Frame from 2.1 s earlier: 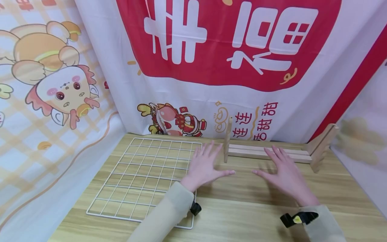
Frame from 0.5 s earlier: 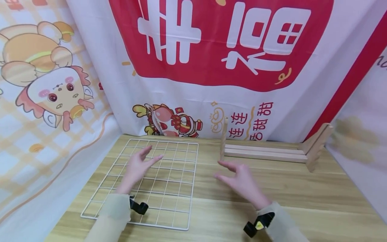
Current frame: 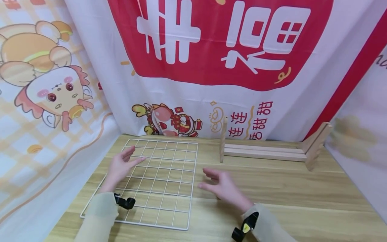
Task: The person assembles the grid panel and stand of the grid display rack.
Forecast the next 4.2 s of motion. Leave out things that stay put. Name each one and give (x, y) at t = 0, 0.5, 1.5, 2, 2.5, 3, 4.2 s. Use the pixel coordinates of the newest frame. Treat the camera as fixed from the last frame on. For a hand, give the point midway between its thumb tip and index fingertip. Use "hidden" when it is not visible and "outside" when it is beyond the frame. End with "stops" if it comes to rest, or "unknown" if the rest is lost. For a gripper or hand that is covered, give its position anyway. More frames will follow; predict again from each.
white wire grid panel: (149, 176) (149, 176) (163, 180) (167, 181) (166, 176) (167, 169) (170, 147)
left hand: (137, 151) (124, 152) (124, 162) (128, 162) (124, 155) (121, 146) (114, 127)
right hand: (198, 176) (191, 181) (203, 177) (206, 179) (206, 173) (208, 167) (218, 152)

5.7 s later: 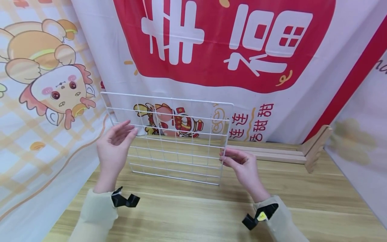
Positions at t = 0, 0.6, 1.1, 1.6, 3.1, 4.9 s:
white wire grid panel: (172, 146) (172, 146) (172, 147) (169, 147) (162, 150) (162, 150)
wooden rack stand: (265, 155) (265, 155) (265, 155) (265, 155) (265, 155) (257, 155)
left hand: (130, 125) (142, 123) (141, 124) (139, 125) (130, 127) (130, 127)
right hand: (219, 153) (220, 154) (224, 154) (252, 151) (329, 138) (308, 139)

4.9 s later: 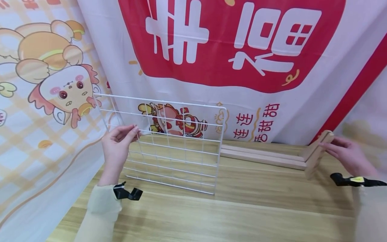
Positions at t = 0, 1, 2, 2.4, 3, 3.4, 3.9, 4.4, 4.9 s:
white wire grid panel: (166, 150) (166, 150) (165, 149) (165, 149) (165, 149) (165, 149) (168, 150) (177, 151) (182, 153)
wooden rack stand: (262, 157) (254, 163) (232, 169) (223, 171) (220, 173) stops
left hand: (134, 127) (134, 127) (134, 126) (134, 127) (134, 126) (134, 127) (138, 126) (146, 128) (152, 127)
right hand: (315, 140) (313, 146) (286, 149) (278, 152) (273, 155) stops

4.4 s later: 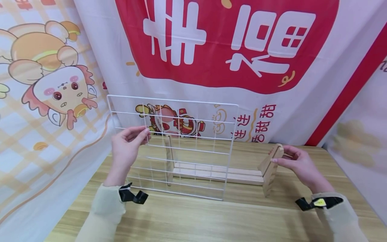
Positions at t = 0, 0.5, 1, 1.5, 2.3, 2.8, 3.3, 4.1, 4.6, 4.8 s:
white wire grid panel: (175, 152) (180, 154) (190, 157) (196, 158) (208, 148) (214, 135) (224, 117) (235, 92) (233, 86) (233, 86)
left hand: (144, 128) (150, 128) (160, 128) (166, 128) (179, 113) (185, 99) (191, 78) (200, 55) (196, 52) (197, 51)

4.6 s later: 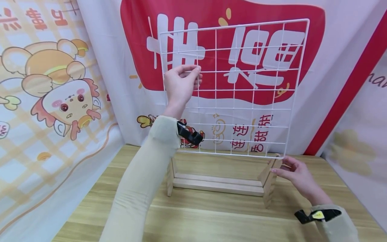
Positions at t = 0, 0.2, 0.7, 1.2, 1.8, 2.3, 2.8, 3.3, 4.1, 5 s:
white wire grid panel: (230, 96) (230, 96) (229, 97) (228, 97) (232, 102) (233, 106) (234, 111) (232, 113) (230, 123) (229, 127)
left hand: (196, 66) (196, 65) (195, 65) (195, 65) (199, 70) (199, 76) (201, 80) (199, 84) (199, 95) (198, 100)
right hand: (270, 164) (270, 164) (270, 164) (270, 164) (270, 164) (270, 164) (270, 163) (270, 163) (271, 162) (295, 109)

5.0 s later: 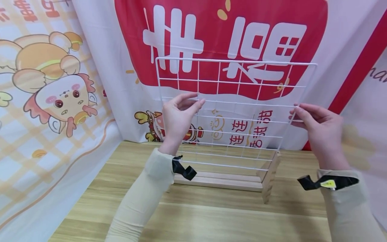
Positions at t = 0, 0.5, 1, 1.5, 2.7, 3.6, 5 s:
white wire grid panel: (227, 124) (227, 125) (226, 125) (226, 125) (225, 131) (223, 134) (223, 139)
left hand: (196, 97) (179, 96) (150, 90) (158, 92) (158, 99) (159, 103) (161, 111)
right hand: (295, 106) (294, 106) (294, 106) (294, 106) (290, 111) (288, 115) (284, 123)

